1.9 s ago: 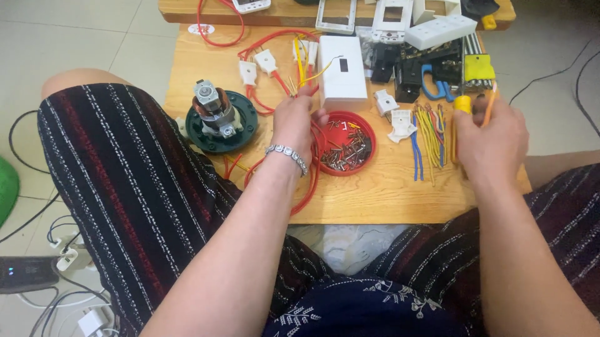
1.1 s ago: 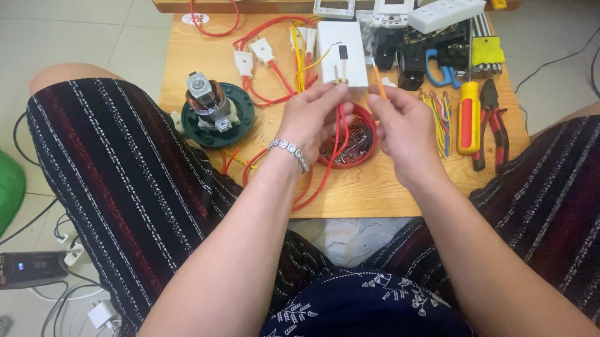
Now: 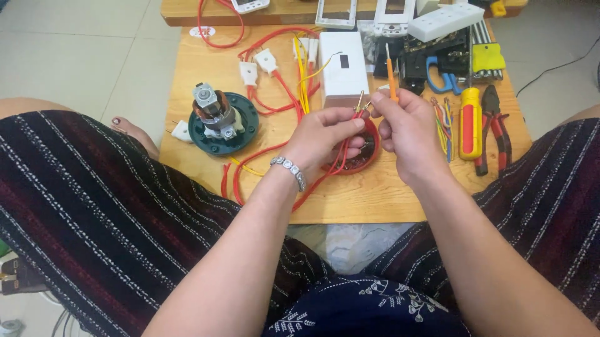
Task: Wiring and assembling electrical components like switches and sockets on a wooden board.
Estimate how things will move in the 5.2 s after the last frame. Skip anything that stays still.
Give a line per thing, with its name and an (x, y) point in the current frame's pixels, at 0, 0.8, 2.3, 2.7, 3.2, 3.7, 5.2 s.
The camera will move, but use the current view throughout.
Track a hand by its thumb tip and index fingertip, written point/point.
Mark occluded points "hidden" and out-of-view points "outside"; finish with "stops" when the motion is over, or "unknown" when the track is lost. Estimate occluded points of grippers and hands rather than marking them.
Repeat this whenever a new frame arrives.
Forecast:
orange tester screwdriver: (392, 84) (394, 87) (386, 88) (383, 89) (380, 94) (346, 121) (366, 138)
red two-core cable: (331, 169) (329, 159) (318, 172) (313, 171) (311, 174) (309, 171) (302, 173)
brass plug pin: (367, 105) (368, 106) (363, 106) (360, 107) (360, 105) (319, 81) (342, 104)
brass plug pin: (360, 99) (347, 92) (328, 96) (327, 92) (302, 86) (278, 81) hidden
left hand: (361, 122)/(353, 116) (349, 108)/(347, 101) (359, 111)/(353, 122) (356, 113)/(349, 122) (351, 113)/(343, 118) (317, 91)/(312, 95) (338, 114)/(333, 113)
right hand: (378, 96)/(375, 99) (379, 98)/(376, 102) (373, 102)/(368, 104) (370, 103)/(365, 103) (365, 106)/(362, 106) (347, 131)/(343, 121) (373, 137)/(360, 140)

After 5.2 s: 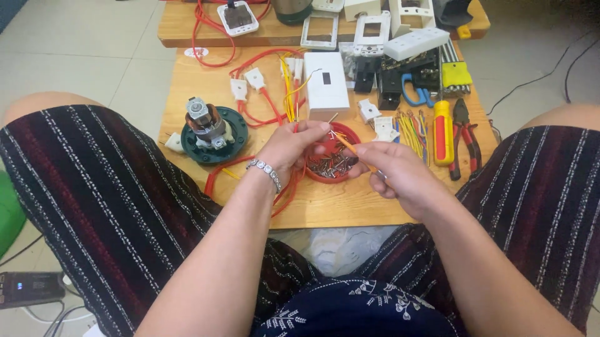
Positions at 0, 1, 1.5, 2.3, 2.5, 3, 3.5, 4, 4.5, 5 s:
orange tester screwdriver: (354, 151) (357, 141) (358, 140) (355, 137) (354, 138) (357, 137) (356, 138) (359, 140) (357, 138) (359, 143)
brass plug pin: (333, 119) (332, 112) (332, 112) (331, 106) (332, 108) stops
left hand: (329, 128)/(325, 128) (330, 122)/(324, 123) (331, 123)/(325, 123) (332, 115)/(323, 116) (331, 118)/(324, 117) (332, 117)/(324, 118) (329, 119)/(321, 120) (330, 117)/(324, 119) stops
right hand: (361, 149)/(349, 152) (360, 156)/(357, 135) (360, 155)/(358, 137) (364, 143)/(357, 140) (359, 148)/(359, 146) (366, 141)/(357, 149) (363, 149)/(358, 150) (358, 153)/(364, 143) (365, 138)/(359, 153) (367, 134)/(357, 155)

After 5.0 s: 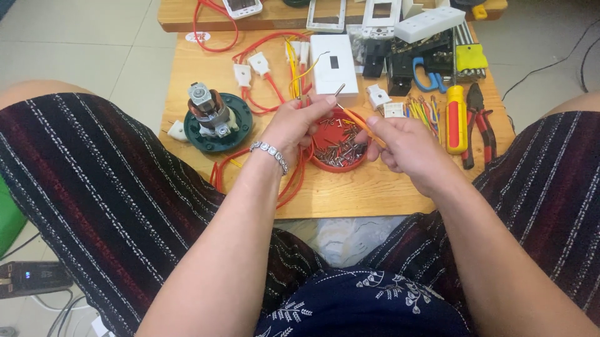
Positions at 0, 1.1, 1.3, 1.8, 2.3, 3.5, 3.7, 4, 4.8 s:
orange tester screwdriver: (364, 126) (361, 122) (363, 125) (365, 131) (373, 109) (391, 109) (393, 101) (396, 104) (392, 96)
brass plug pin: (339, 90) (341, 90) (343, 92) (332, 86) (337, 114) hidden hidden hidden hidden
brass plug pin: hidden hidden hidden hidden (319, 94) (346, 89) (360, 98) (367, 120) (367, 114)
left hand: (338, 100)/(326, 105) (342, 99)/(332, 106) (339, 104)/(330, 108) (324, 97)/(323, 108) (324, 117)/(322, 120) (329, 110)/(336, 98) (341, 117)/(344, 106) (352, 135)/(357, 125) (360, 118)/(356, 127)
right hand: (373, 118)/(362, 140) (368, 127)/(360, 125) (370, 126)/(358, 130) (361, 126)/(357, 127) (376, 116)/(373, 116) (373, 112)/(373, 114) (378, 105)/(375, 111) (372, 110)/(378, 117) (373, 107)/(374, 108)

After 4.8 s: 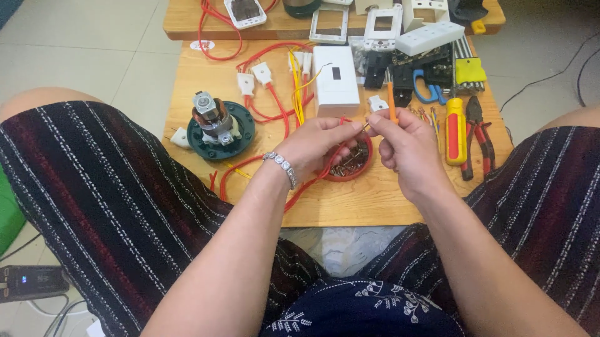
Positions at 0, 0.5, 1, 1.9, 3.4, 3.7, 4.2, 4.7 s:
orange tester screwdriver: (392, 108) (390, 116) (371, 120) (353, 132) (355, 128) (360, 128) (357, 127) (361, 130)
red two-core cable: (314, 179) (311, 176) (301, 179) stops
brass plug pin: (367, 124) (368, 120) (355, 111) (335, 95) stops
left hand: (360, 128)/(356, 136) (361, 126)/(354, 128) (340, 109)/(333, 113) (330, 103)/(327, 110) (329, 108)/(326, 110) (328, 109)/(326, 107) (333, 103)/(328, 110) (333, 106)/(330, 111)
right hand: (373, 118)/(374, 118) (373, 115)/(371, 116) (362, 123)/(358, 123) (357, 140)/(351, 126) (359, 136)/(351, 121) (359, 145)/(357, 119) (362, 136)/(359, 127) (360, 145)/(365, 133)

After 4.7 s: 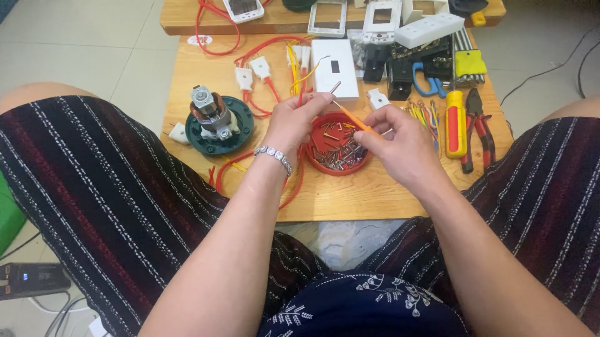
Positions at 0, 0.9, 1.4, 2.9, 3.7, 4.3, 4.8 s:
orange tester screwdriver: (361, 124) (359, 122) (362, 124) (360, 128) (359, 131) (375, 106) (384, 114)
brass plug pin: (335, 87) (335, 87) (336, 89) (342, 92) (343, 90) (351, 101) (360, 117)
left hand: (333, 100)/(329, 105) (332, 99)/(327, 102) (330, 102)/(327, 105) (337, 103)/(333, 108) (341, 99)/(335, 105) (345, 101)/(339, 100) (355, 118)/(354, 115)
right hand: (361, 140)/(365, 128) (366, 131)/(362, 129) (363, 137)/(363, 124) (355, 134)/(353, 133) (360, 127)/(349, 134) (372, 110)/(365, 118) (367, 119)/(369, 120)

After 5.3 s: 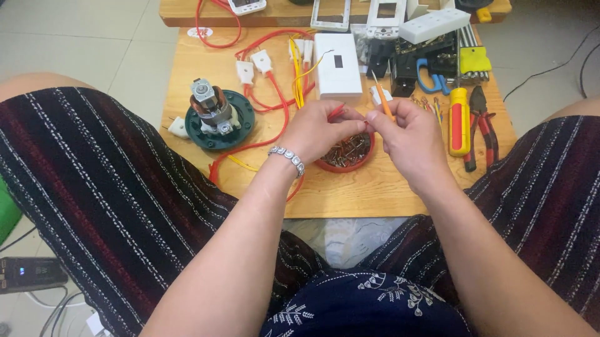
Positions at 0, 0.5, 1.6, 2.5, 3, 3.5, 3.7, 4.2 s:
orange tester screwdriver: (387, 110) (359, 123) (360, 126) (372, 113) (371, 114) (370, 116) (380, 110) (363, 118)
red two-core cable: (301, 178) (303, 169) (302, 167) (299, 176) (300, 177) (298, 179) (299, 174) (313, 167)
brass plug pin: (366, 122) (334, 83) (345, 94) (334, 117) hidden hidden hidden hidden
left hand: (361, 131)/(358, 124) (340, 95)/(333, 102) (343, 105)/(337, 107) (323, 124)/(326, 123) (318, 124)/(327, 123) (318, 135)/(325, 126) (322, 122)/(323, 123) (266, 69)/(282, 63)
right hand: (373, 116)/(373, 116) (362, 132)/(356, 119) (367, 131)/(359, 123) (375, 116)/(371, 113) (374, 118)/(370, 114) (374, 120)/(370, 116) (377, 111)/(371, 113) (348, 123)/(336, 130)

